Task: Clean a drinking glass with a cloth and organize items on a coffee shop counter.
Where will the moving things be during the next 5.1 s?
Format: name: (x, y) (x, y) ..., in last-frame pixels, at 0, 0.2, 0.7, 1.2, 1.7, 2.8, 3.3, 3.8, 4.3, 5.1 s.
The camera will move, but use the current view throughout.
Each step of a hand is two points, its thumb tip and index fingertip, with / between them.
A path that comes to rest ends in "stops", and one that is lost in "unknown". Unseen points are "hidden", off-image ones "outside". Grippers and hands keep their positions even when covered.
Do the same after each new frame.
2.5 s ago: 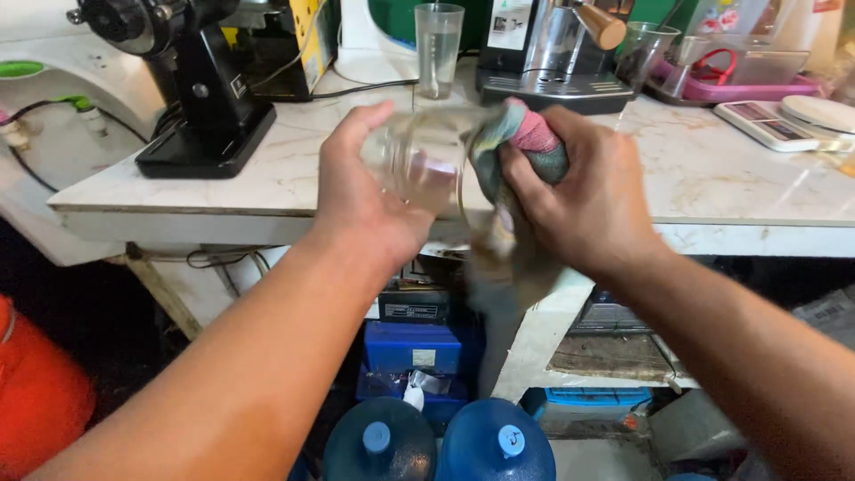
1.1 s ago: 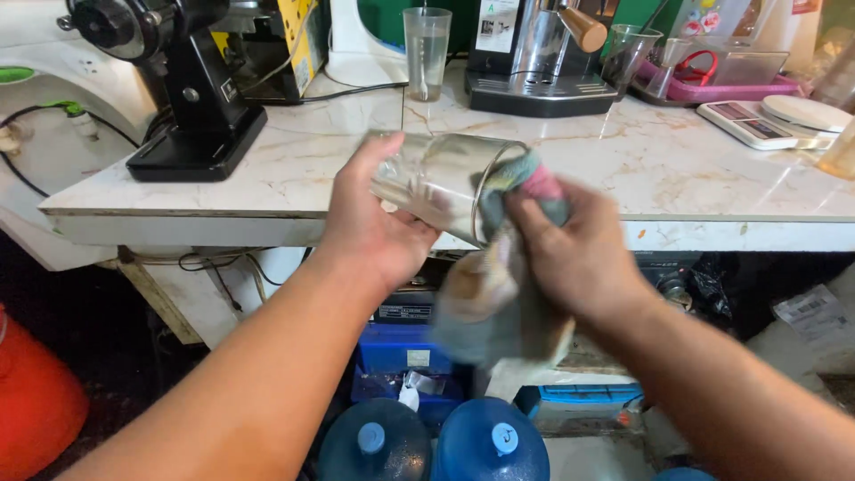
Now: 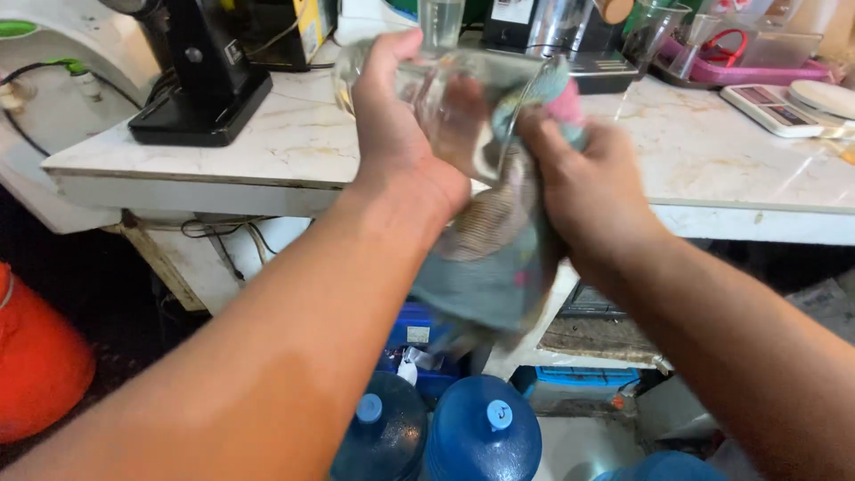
clear drinking glass: (452, 104) (452, 127) (448, 128) (446, 180) (442, 151) (679, 175) outside outside outside outside
teal patterned cloth: (494, 227) (467, 295) (501, 241) (539, 209) (476, 301) (662, 357) outside outside outside outside
left hand: (406, 25)/(441, 55) (400, 52)/(439, 82) (411, 49)/(439, 83) (412, 89)/(445, 129) (375, 80)/(412, 106) (582, 124)/(647, 151) outside outside outside outside
right hand: (520, 112)/(512, 122) (512, 172)/(496, 183) (518, 145)/(518, 146) (525, 168)/(541, 133) (500, 186)/(481, 201) (647, 269)/(696, 175) outside outside outside outside

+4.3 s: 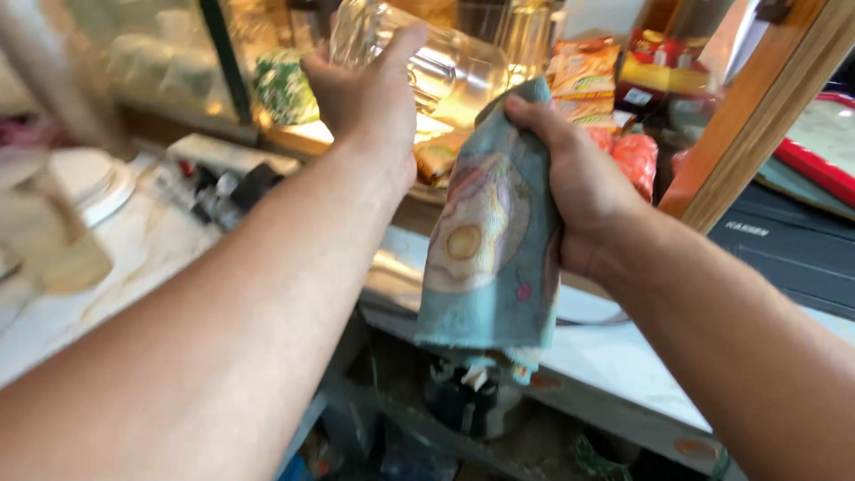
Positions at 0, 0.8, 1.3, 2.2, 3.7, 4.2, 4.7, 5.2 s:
clear drinking glass: (430, 64) (493, 32) (511, 51) (509, 46) (506, 21) stops
teal patterned cloth: (492, 234) (461, 185) (478, 177) (499, 162) (391, 55) (412, 37) (483, 57) (501, 58)
orange drink sachet: (438, 155) (438, 155) (438, 155) hidden (454, 149) (511, 103) (562, 70) (553, 30)
left hand: (419, 30)/(344, 40) (523, 43)/(481, 13) (534, 76)/(493, 42) (520, 82)/(486, 78) (391, 5)/(390, 3) outside (475, 4)/(509, 24) (482, 10)/(513, 17)
right hand: (512, 100)/(476, 142) (495, 78)/(467, 101) (513, 75)/(483, 101) (537, 62)/(508, 83) (441, 185)/(467, 139) (554, 78)/(555, 56) (604, 12)/(597, 25) (564, 31)/(562, 44)

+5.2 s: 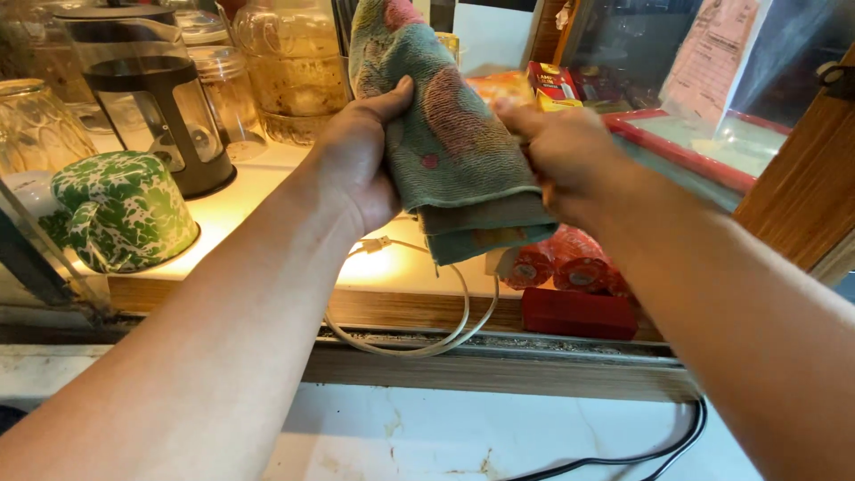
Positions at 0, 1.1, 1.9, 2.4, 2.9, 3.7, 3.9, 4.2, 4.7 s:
teal patterned cloth: (444, 134) (431, 144) (499, 137) (563, 167) (552, 175) (395, 320) hidden hidden hidden
orange drink sachet: (505, 96) (538, 111) hidden hidden (579, 198) (579, 198) (579, 198) hidden hidden
white USB cable: (414, 305) (414, 305) (414, 305) (428, 277) (354, 231) hidden hidden hidden hidden
left hand: (408, 77)/(449, 82) (407, 98)/(437, 99) (499, 35)/(538, 67) (365, 236)/(347, 229) (285, 164)/(294, 171) (180, 14)/(210, 26) outside/(11, 160) unknown
right hand: (513, 94)/(506, 105) (499, 168)/(542, 124) (488, 67)/(481, 68) (587, 103)/(572, 103) (580, 100)/(549, 115) (280, 73)/(322, 187) (103, 86)/(69, 199) unknown

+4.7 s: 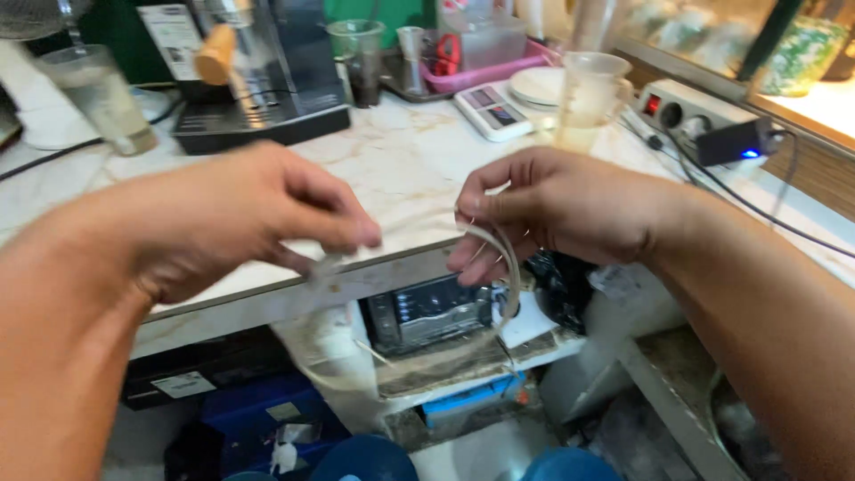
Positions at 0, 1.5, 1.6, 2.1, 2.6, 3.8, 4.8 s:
white USB cable: (427, 274) outside outside outside outside (62, 219) (98, 235)
left hand: (360, 218)/(364, 228) outside outside outside outside (126, 146)/(130, 183) (135, 171)/(173, 199)
right hand: (474, 198)/(467, 217) outside (23, 233)/(91, 246) outside/(74, 291) outside/(1, 256) (113, 179)/(117, 195) (165, 197)/(159, 203)

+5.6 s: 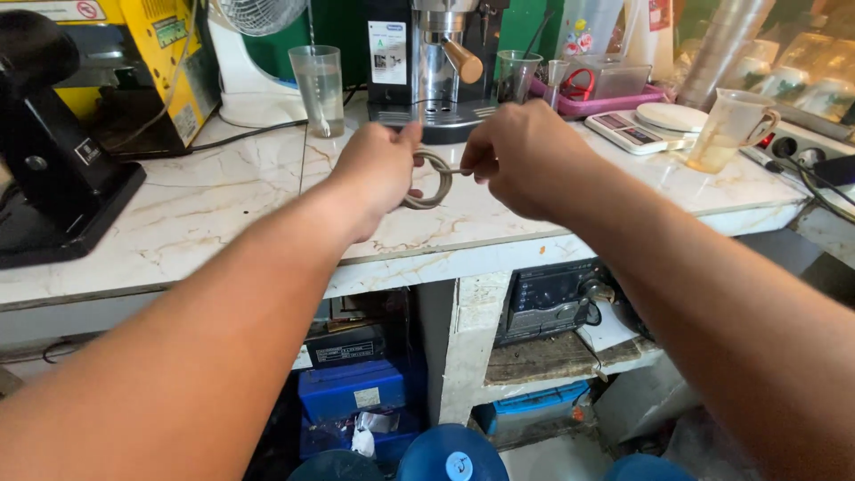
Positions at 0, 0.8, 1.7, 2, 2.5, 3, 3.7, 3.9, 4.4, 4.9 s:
white USB cable: (427, 179) (494, 180) (804, 247) outside outside outside outside outside hidden hidden
left hand: (424, 119)/(412, 163) (484, 164)/(480, 135) (821, 207)/(786, 204) outside outside outside outside outside outside outside
right hand: (480, 174)/(468, 172) (521, 142)/(505, 155) outside/(842, 207) outside outside outside outside outside outside outside

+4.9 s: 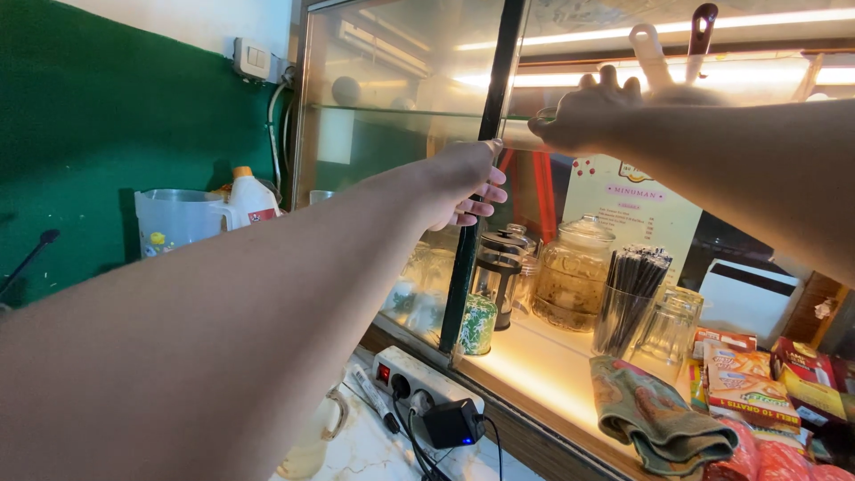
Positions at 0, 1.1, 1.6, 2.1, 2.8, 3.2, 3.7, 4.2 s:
teal patterned cloth: (657, 420) (657, 420) (657, 420) (657, 420) (657, 420) (657, 420) (657, 420) (661, 375)
left hand: (495, 144)/(499, 185) (430, 466)/outside outside unknown
right hand: (530, 126)/(572, 134) outside outside unknown

